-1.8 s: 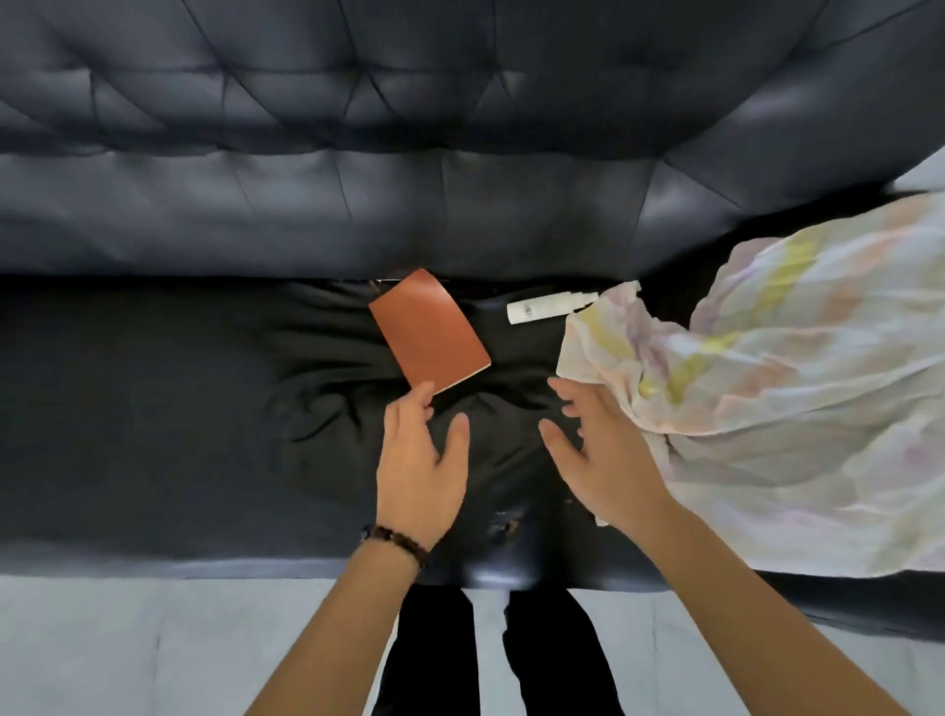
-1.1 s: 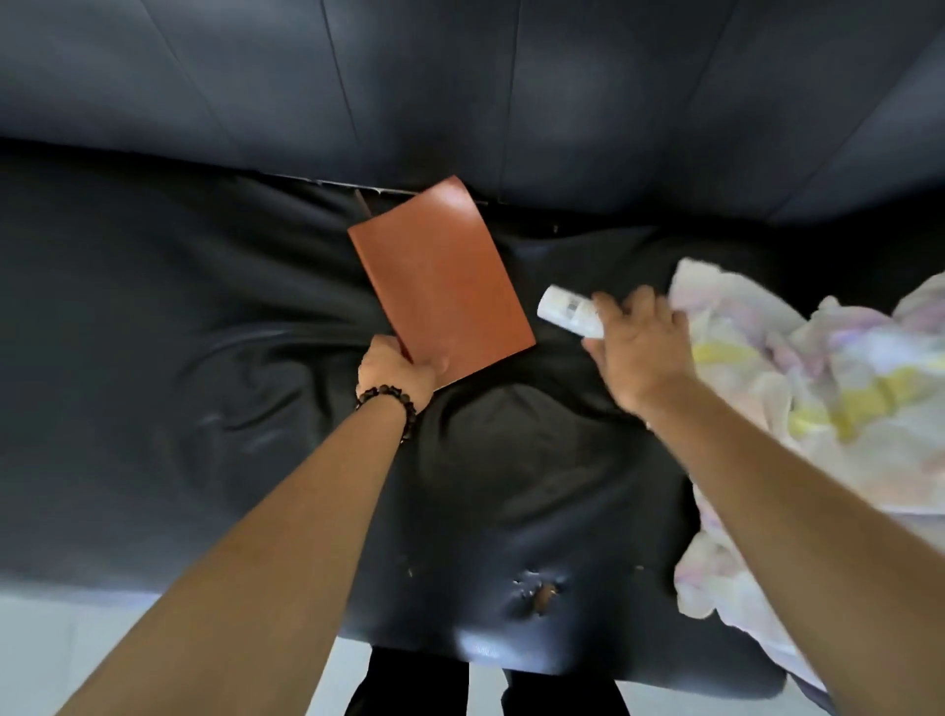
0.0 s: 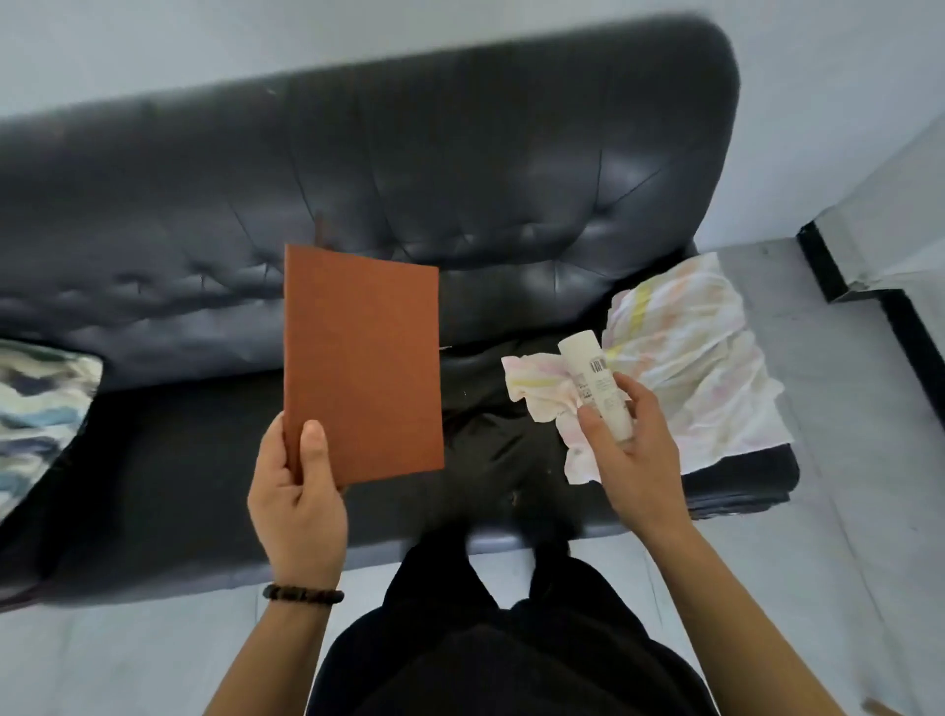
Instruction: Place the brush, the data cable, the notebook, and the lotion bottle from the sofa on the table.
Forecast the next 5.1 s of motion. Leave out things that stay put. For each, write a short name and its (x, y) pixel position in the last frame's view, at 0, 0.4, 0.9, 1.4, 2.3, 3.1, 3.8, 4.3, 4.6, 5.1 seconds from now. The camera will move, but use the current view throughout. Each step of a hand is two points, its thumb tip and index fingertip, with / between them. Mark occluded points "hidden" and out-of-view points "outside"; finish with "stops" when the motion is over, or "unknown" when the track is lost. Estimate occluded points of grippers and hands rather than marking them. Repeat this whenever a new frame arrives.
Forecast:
brown leather notebook: (363, 366) (371, 377) outside outside hidden hidden hidden hidden hidden hidden
white lotion bottle: (596, 385) (654, 546) outside hidden hidden hidden hidden hidden hidden hidden
left hand: (307, 422)/(308, 402) (275, 437)/(284, 400) outside unknown
right hand: (584, 409)/(609, 376) (621, 561)/(666, 538) outside unknown

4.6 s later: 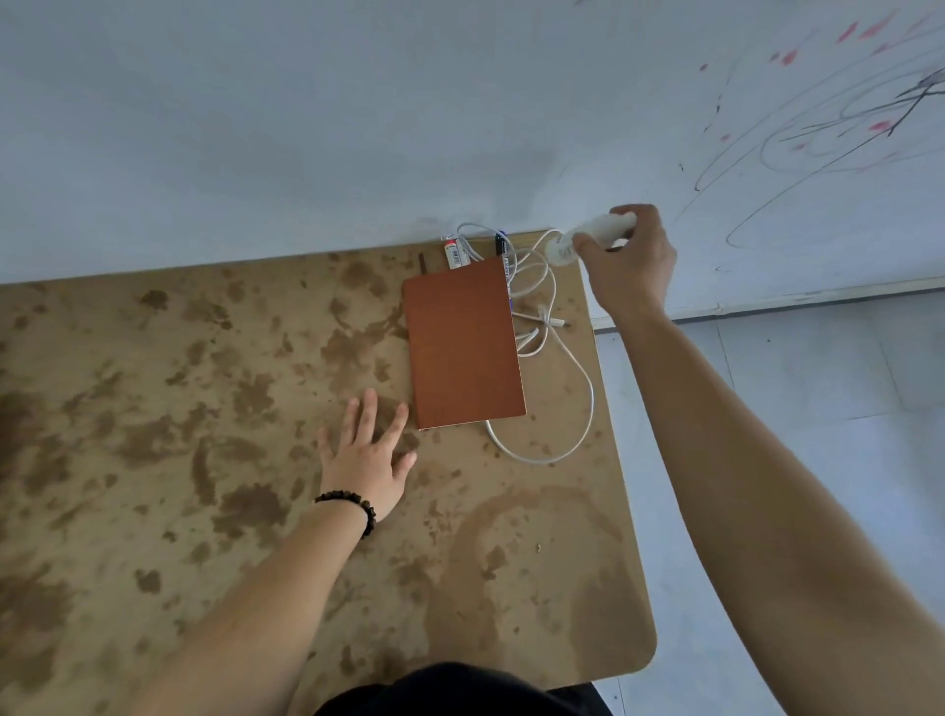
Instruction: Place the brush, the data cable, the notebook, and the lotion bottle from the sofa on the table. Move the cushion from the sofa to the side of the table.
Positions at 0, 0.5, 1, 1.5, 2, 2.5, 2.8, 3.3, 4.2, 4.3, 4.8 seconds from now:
white lotion bottle: (589, 238) (570, 234) (569, 245) (569, 245) (569, 245) hidden hidden hidden hidden hidden hidden
left hand: (412, 447)/(401, 400) (411, 447)/(401, 401) (401, 423)/(388, 395) (236, 712)/(232, 629) outside unknown
right hand: (582, 239)/(610, 219) (565, 234)/(586, 213) (567, 260)/(618, 219) (629, 701)/(625, 648) outside outside outside unknown

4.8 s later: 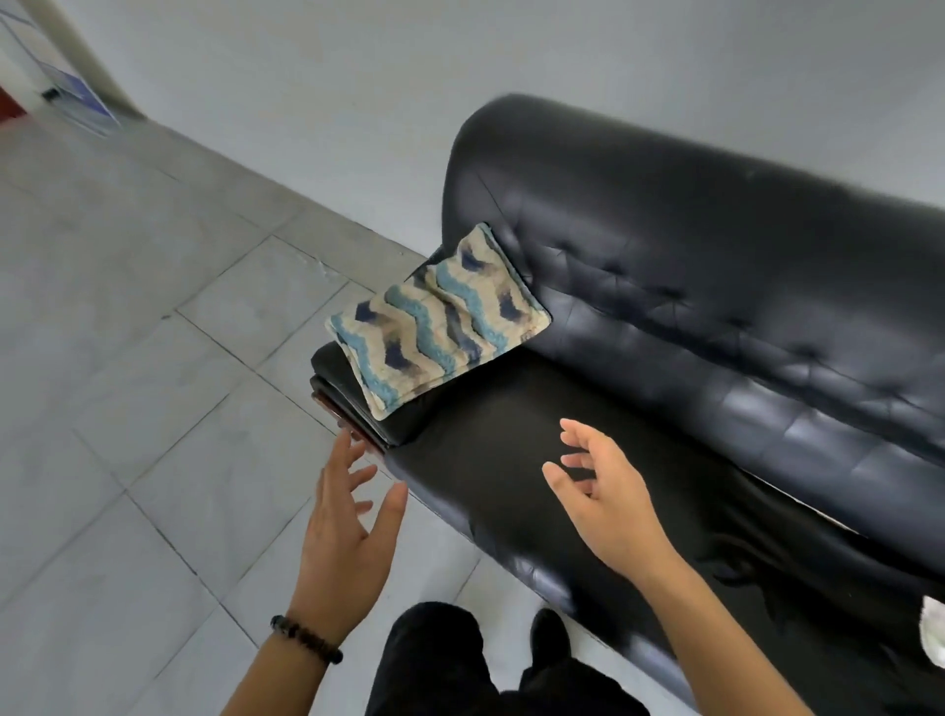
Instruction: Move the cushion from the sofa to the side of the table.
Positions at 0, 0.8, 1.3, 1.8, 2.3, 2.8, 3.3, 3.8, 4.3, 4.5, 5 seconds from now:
blue zigzag-patterned cushion: (439, 320) (424, 320) (441, 344) (559, 371) (566, 347) (590, 359) stops
left hand: (399, 485)/(352, 427) (389, 277)/(375, 266) (412, 302)/(400, 298) (526, 312)/(526, 300) (532, 300)/(538, 278) (550, 306)/(559, 289) (510, 346)/(510, 333) (427, 298)/(438, 281) (459, 303)/(505, 252) (490, 522)/(541, 484) outside
right hand: (551, 466)/(562, 421) (437, 273)/(449, 252) (480, 291)/(487, 291) (607, 359)/(619, 364) (611, 347)/(636, 331) (635, 358)/(654, 350) (586, 399)/(604, 398) (523, 405)/(554, 402) (489, 707)/outside outside outside

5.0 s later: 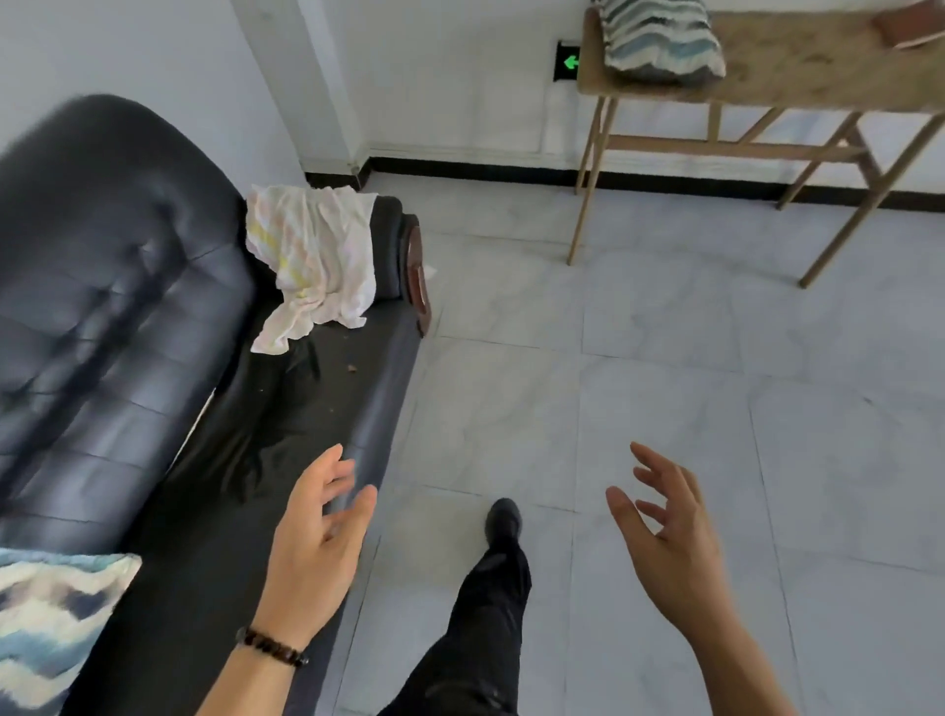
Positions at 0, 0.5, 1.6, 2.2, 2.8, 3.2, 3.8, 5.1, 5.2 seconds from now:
blue zigzag-patterned cushion: (657, 35) (657, 35) (657, 35) (657, 37) (639, 77) (647, 27) (638, 168) (224, 397) (216, 396)
left hand: (369, 492)/(345, 445) (695, 103)/(682, 80) outside outside/(631, 4) (619, 27)/(608, 43) outside (724, 7)/(714, 12) (55, 350)/(68, 356) (42, 363)/(61, 370)
right hand: (612, 496)/(627, 448) (897, 197)/(933, 171) outside outside (617, 16)/(611, 18) outside outside (150, 291)/(155, 281) (143, 307)/(145, 299)

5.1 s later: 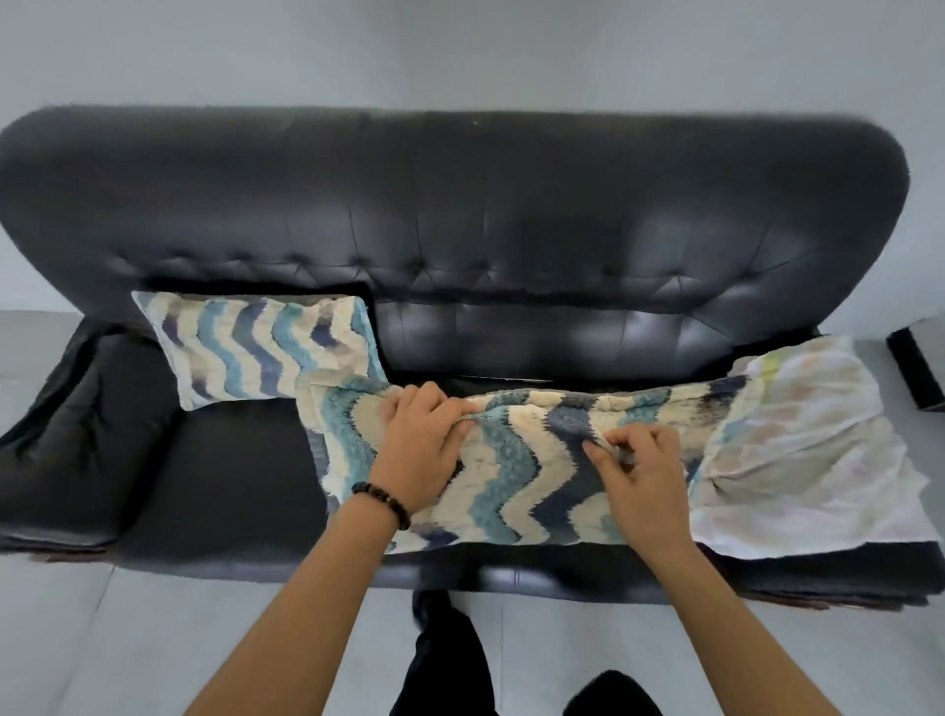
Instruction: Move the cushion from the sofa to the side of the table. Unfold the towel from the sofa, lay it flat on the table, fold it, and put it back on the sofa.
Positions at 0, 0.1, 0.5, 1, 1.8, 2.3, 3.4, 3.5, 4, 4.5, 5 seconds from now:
blue zigzag-patterned cushion: (517, 462) (522, 437) (493, 372) (489, 374) (465, 359) (465, 359) (465, 359) (465, 359) (465, 359) hidden hidden
white pastel-striped towel: (812, 450) (812, 450) (812, 450) (812, 450) (812, 450) (780, 459) (649, 628) (696, 685) outside hidden hidden
left hand: (467, 415)/(473, 411) (465, 377)/(471, 378) (453, 334)/(454, 323) (457, 390)/(453, 358) (683, 456)/(684, 425) (789, 450)/(774, 443) (675, 519)/(661, 520) (737, 568)/(720, 542) outside unknown
right hand: (588, 446)/(604, 449) (573, 416)/(584, 416) (530, 352)/(533, 340) (535, 401)/(542, 368) (803, 518)/(858, 514) (847, 526)/(883, 530) (845, 707)/(835, 694) outside unknown

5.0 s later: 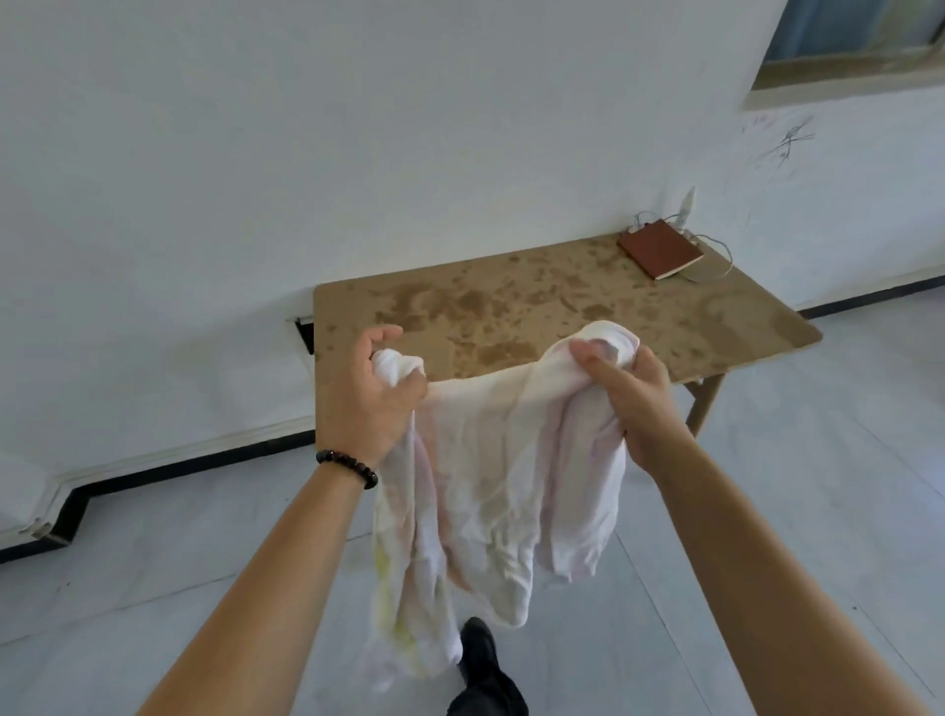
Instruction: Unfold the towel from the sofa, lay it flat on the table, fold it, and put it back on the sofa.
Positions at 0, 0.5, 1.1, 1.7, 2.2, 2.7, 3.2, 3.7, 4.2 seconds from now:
white pastel-striped towel: (495, 472) (484, 271) (472, 385) (490, 393) (497, 402) (501, 415) (498, 393) (416, 344) (444, 388)
left hand: (424, 375)/(404, 334) (365, 162)/(366, 162) (408, 292)/(405, 308) (434, 361)/(424, 353) (447, 376)/(441, 368) (434, 376)/(426, 382) (444, 302)/(425, 311) (292, 284)/(284, 293) (467, 341)/(456, 317)
right hand: (574, 339)/(586, 343) (607, 147)/(590, 139) (524, 297)/(525, 291) (477, 280)/(472, 290) (501, 314)/(513, 306) (518, 329)/(513, 332) (504, 250)/(508, 262) (364, 219)/(372, 214) (558, 326)/(566, 321)

